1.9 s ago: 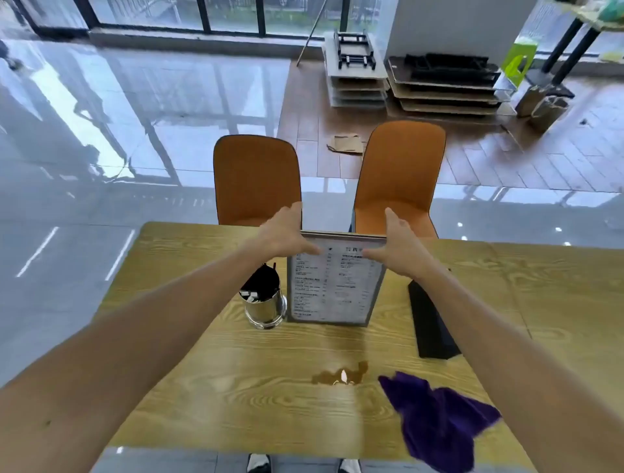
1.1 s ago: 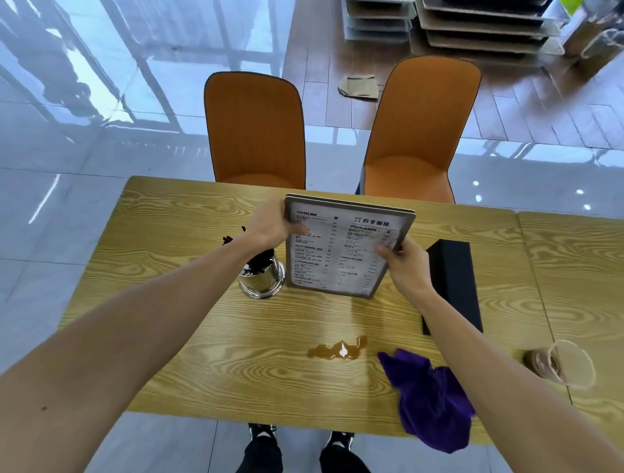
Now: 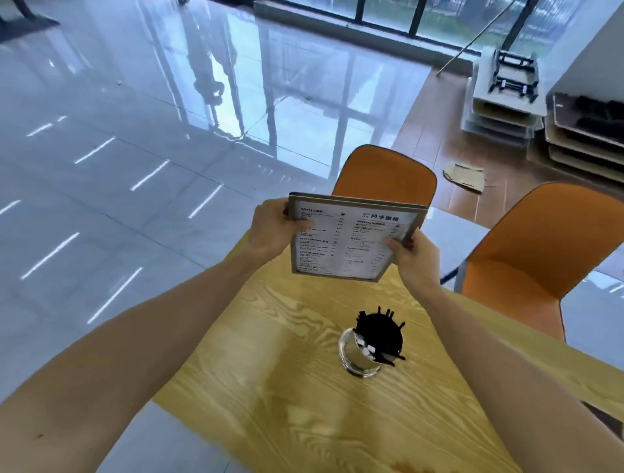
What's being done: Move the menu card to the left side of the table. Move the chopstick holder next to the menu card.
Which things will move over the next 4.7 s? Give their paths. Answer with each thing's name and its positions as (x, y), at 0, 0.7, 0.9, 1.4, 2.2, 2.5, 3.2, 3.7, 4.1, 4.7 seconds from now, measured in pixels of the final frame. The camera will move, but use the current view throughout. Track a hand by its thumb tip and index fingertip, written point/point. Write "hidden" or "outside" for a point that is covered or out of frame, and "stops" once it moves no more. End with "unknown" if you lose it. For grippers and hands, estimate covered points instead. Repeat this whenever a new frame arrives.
framed menu card: (349, 238) (249, 229) (241, 219) stops
metal chopstick holder: (370, 345) (370, 345) (370, 345) (370, 345) (370, 345) (370, 343) (321, 324) (236, 299) (213, 292) (210, 290)
left hand: (311, 224)/(307, 216) (218, 225)/(214, 216) (211, 215)/(206, 205) (205, 210)/(202, 204) (345, 334)/(333, 288) (373, 371)/(363, 321) (325, 349)/(306, 305) (226, 315)/(204, 284) (198, 306)/(177, 276) (201, 315)/(194, 311)
right hand: (390, 240)/(391, 234) (287, 219)/(287, 215) (278, 209)/(278, 205) (274, 213)/(279, 201) (396, 293)/(396, 260) (396, 363)/(398, 311) (316, 351)/(330, 301) (220, 320)/(229, 277) (195, 308)/(204, 270) (201, 303)/(219, 268)

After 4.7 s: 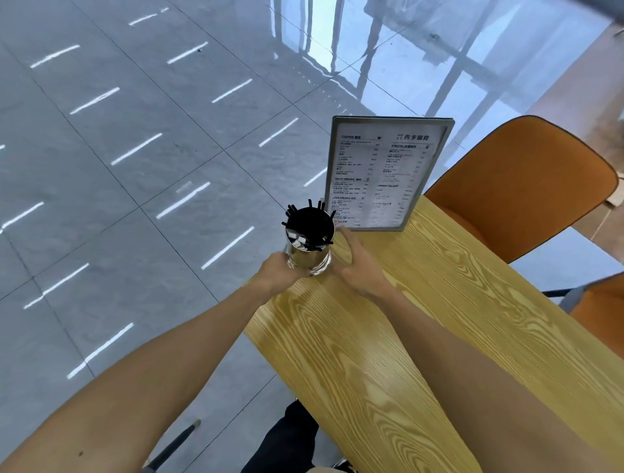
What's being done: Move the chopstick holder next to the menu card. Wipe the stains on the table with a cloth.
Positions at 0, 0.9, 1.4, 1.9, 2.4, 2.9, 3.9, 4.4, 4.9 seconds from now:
purple cloth: outside outside outside outside outside outside (497, 404) (505, 404) outside
left hand: (313, 270)/(305, 262) (566, 470)/(548, 391) outside outside outside outside (496, 430)/(511, 398) (498, 427)/(514, 398) outside/(466, 469)
right hand: (320, 260)/(339, 226) outside outside outside outside outside (507, 435)/(538, 419) (509, 432)/(537, 413) outside

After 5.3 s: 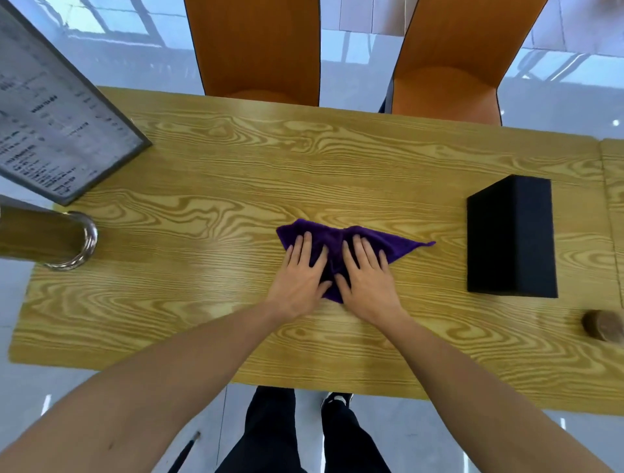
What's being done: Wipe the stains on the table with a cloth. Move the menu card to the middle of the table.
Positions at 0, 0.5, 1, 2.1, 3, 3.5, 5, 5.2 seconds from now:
framed menu card: (54, 119) (54, 119) (54, 119) (54, 119) (54, 119) (54, 119) (49, 111) (70, 104)
purple cloth: (337, 254) (303, 190) (355, 239) (476, 361) (459, 368) stops
left hand: (330, 280)/(323, 244) (299, 216)/(288, 182) (342, 264)/(343, 229) (456, 388)/(467, 351) (353, 279)/(311, 225) (28, 110)/outside outside outside
right hand: (339, 275)/(348, 243) (305, 210)/(312, 179) (352, 261)/(364, 229) (478, 388)/(490, 356) (370, 291)/(369, 234) (125, 141)/(120, 58) (63, 75)/(63, 68) (94, 74)/(96, 67)

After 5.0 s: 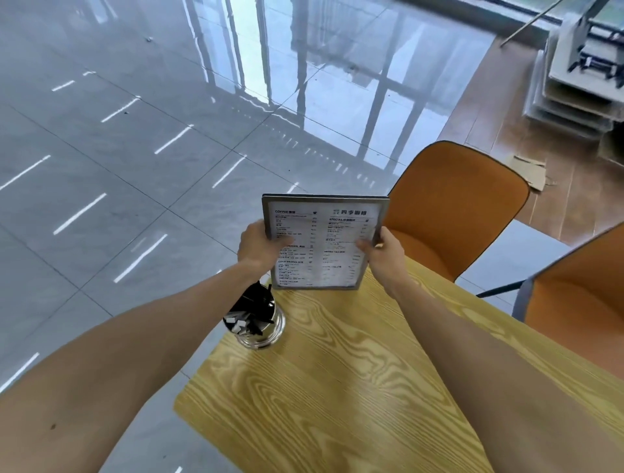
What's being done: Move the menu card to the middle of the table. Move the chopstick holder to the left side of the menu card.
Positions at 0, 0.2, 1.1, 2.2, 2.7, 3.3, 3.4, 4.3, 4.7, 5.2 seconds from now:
framed menu card: (323, 243) (346, 251) (530, 412) (591, 469) outside (606, 471) stops
metal chopstick holder: (254, 314) (254, 314) (254, 314) (254, 314) (254, 314) (254, 314) (254, 314) (254, 313) (293, 308) (407, 347)
left hand: (292, 239)/(283, 231) (317, 245)/(310, 236) (516, 403)/(509, 382) (573, 447)/(570, 432) (570, 463)/(567, 444) (458, 394)/(431, 332) (434, 394)/(390, 314) (259, 345)/(233, 296) (303, 335)/(282, 287) (422, 379)/(407, 321)
right hand: (361, 240)/(362, 234) (388, 254)/(388, 247) (615, 464)/(621, 456) outside outside (441, 430)/(455, 376) (404, 412)/(425, 345) (250, 341)/(263, 291) (294, 330)/(306, 290) (407, 375)/(431, 331)

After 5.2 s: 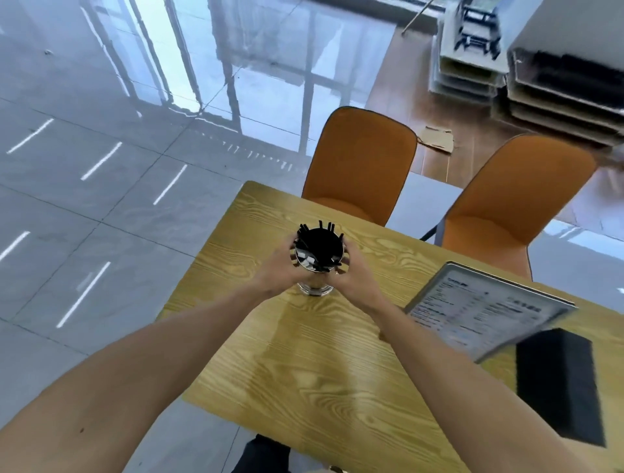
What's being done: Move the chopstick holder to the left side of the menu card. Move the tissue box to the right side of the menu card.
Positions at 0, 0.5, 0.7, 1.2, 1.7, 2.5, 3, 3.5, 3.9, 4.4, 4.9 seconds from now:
metal chopstick holder: (318, 260) (365, 302) (369, 310) (374, 310) (376, 304) stops
black tissue box: (559, 384) (559, 384) (559, 384) (559, 384) (559, 384) (572, 387) (544, 379) (549, 375) (534, 380) (529, 387) (508, 375)
left hand: (327, 276)/(312, 238) (376, 324)/(368, 280) (379, 334)/(374, 292) (385, 334)/(373, 286) (397, 314)/(381, 261) (623, 399)/(603, 345) (605, 381)/(581, 339) (587, 357)/(547, 338) (528, 376)/(508, 366) (513, 390)/(506, 400) (497, 389)/(490, 391)
right hand: (310, 271)/(326, 236) (360, 311)/(381, 286) (366, 321)/(388, 298) (379, 324)/(396, 307) (394, 333)/(407, 315) (601, 393)/(621, 388) (584, 410)/(580, 399) (593, 416)/(593, 395) (575, 428)/(569, 403) (591, 427)/(602, 421) (572, 409)/(576, 396)

